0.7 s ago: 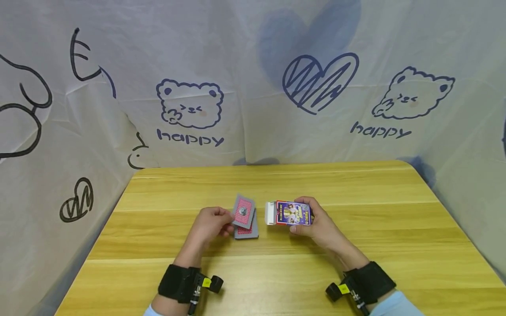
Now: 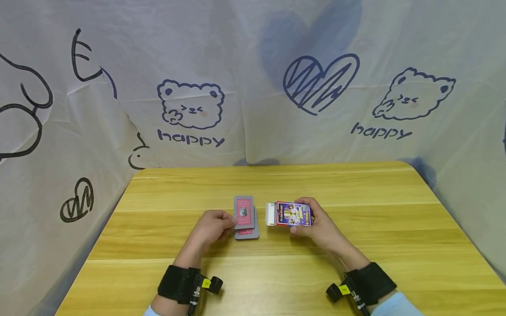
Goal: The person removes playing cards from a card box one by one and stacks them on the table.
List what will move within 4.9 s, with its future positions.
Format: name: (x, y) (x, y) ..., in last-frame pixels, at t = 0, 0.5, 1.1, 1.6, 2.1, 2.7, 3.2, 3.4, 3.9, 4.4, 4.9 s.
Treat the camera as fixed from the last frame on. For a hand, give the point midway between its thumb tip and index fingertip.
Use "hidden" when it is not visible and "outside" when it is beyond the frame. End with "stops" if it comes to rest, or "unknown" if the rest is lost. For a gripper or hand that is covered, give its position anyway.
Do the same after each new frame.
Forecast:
purple and red card box: (293, 214) (293, 215) (293, 215) (291, 217) (284, 224) (282, 226) (284, 224) stops
red-backed playing card: (244, 212) (245, 219) (246, 223) (247, 213) stops
left hand: (233, 219) (235, 225) (234, 229) (244, 220) (260, 224) (261, 226) (257, 224) (257, 223) (256, 223) (250, 217) (249, 211)
right hand: (290, 211) (290, 212) (289, 212) (287, 214) (280, 222) (280, 223) (280, 221) stops

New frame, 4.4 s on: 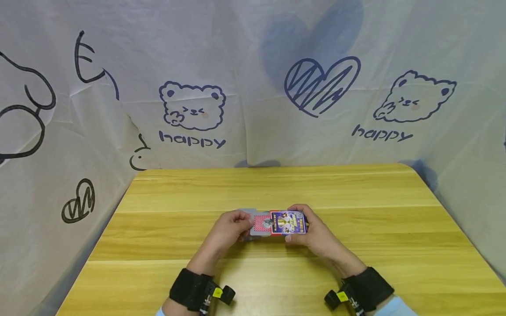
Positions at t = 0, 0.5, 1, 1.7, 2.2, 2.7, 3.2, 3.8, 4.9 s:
red-backed playing card: (263, 224) (260, 225) (251, 216) (237, 218) (243, 219) (246, 217) (247, 221) (251, 221) (251, 221)
left hand: (251, 219) (250, 213) (239, 206) (228, 203) (235, 206) (235, 206) (238, 206) (238, 208) (245, 211)

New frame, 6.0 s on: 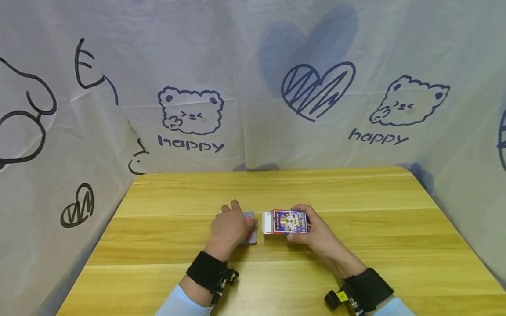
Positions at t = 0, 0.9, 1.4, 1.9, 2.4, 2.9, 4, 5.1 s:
red-backed playing card: hidden hidden hidden (260, 224) (260, 218) (257, 219) (236, 208) (242, 226)
left hand: (244, 209) (257, 220) (260, 226) (259, 226) (251, 213) (249, 213) (227, 210) (234, 227)

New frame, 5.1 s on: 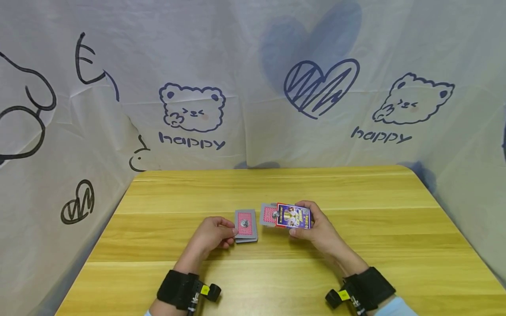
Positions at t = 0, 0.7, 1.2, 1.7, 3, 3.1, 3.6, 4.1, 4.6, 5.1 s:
purple and red card box: (293, 217) (293, 218) (293, 218) (292, 217) (287, 225) (287, 225) (288, 225) (289, 223) stops
red-backed playing card: (270, 215) (269, 216) (270, 216) (270, 216) (262, 226) (262, 226) (261, 227) (254, 227) (241, 214) (240, 211)
left hand: (235, 225) (234, 229) (235, 230) (234, 225) (251, 217) (251, 217) (249, 219) (243, 216) (232, 211) (231, 213)
right hand: (290, 214) (289, 215) (289, 215) (289, 215) (282, 223) (282, 223) (284, 222) (285, 221) (288, 218) (288, 218)

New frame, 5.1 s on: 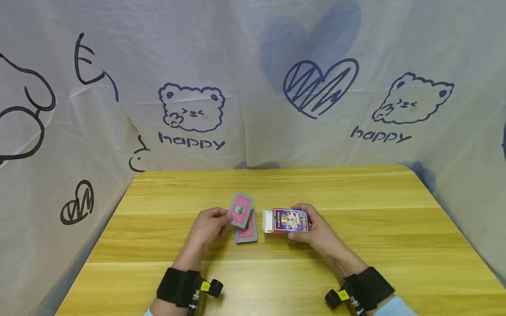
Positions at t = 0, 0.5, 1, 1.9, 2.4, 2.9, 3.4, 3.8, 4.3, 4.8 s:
purple and red card box: (291, 220) (291, 220) (291, 220) (291, 220) (288, 223) (282, 228) (282, 229) (282, 227) (285, 224) (289, 223)
red-backed playing card: (240, 211) (242, 212) (244, 222) (246, 226) (248, 234) stops
left hand: (231, 213) (230, 215) (235, 222) (234, 229) (250, 222) (259, 227) (258, 230) (255, 227) (252, 223) (248, 218)
right hand: (287, 218) (287, 217) (287, 217) (288, 218) (285, 219) (279, 224) (278, 225) (279, 224) (282, 222) (285, 220)

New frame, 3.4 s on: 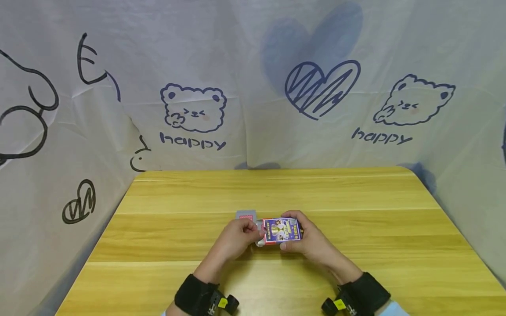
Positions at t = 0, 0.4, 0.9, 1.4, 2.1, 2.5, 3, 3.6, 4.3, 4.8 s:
purple and red card box: (282, 230) (283, 228) (286, 225) (289, 223) (294, 219) stops
red-backed playing card: (262, 232) (262, 229) (262, 226) (261, 222) (250, 213) (246, 214) (243, 215) (242, 211) (245, 220) (246, 223)
left hand: (259, 231) (255, 228) (252, 224) (249, 219) (237, 207) (234, 208) (231, 210) (232, 213) (236, 223) (236, 224)
right hand: (279, 226) (280, 225) (282, 222) (286, 220) (290, 217) stops

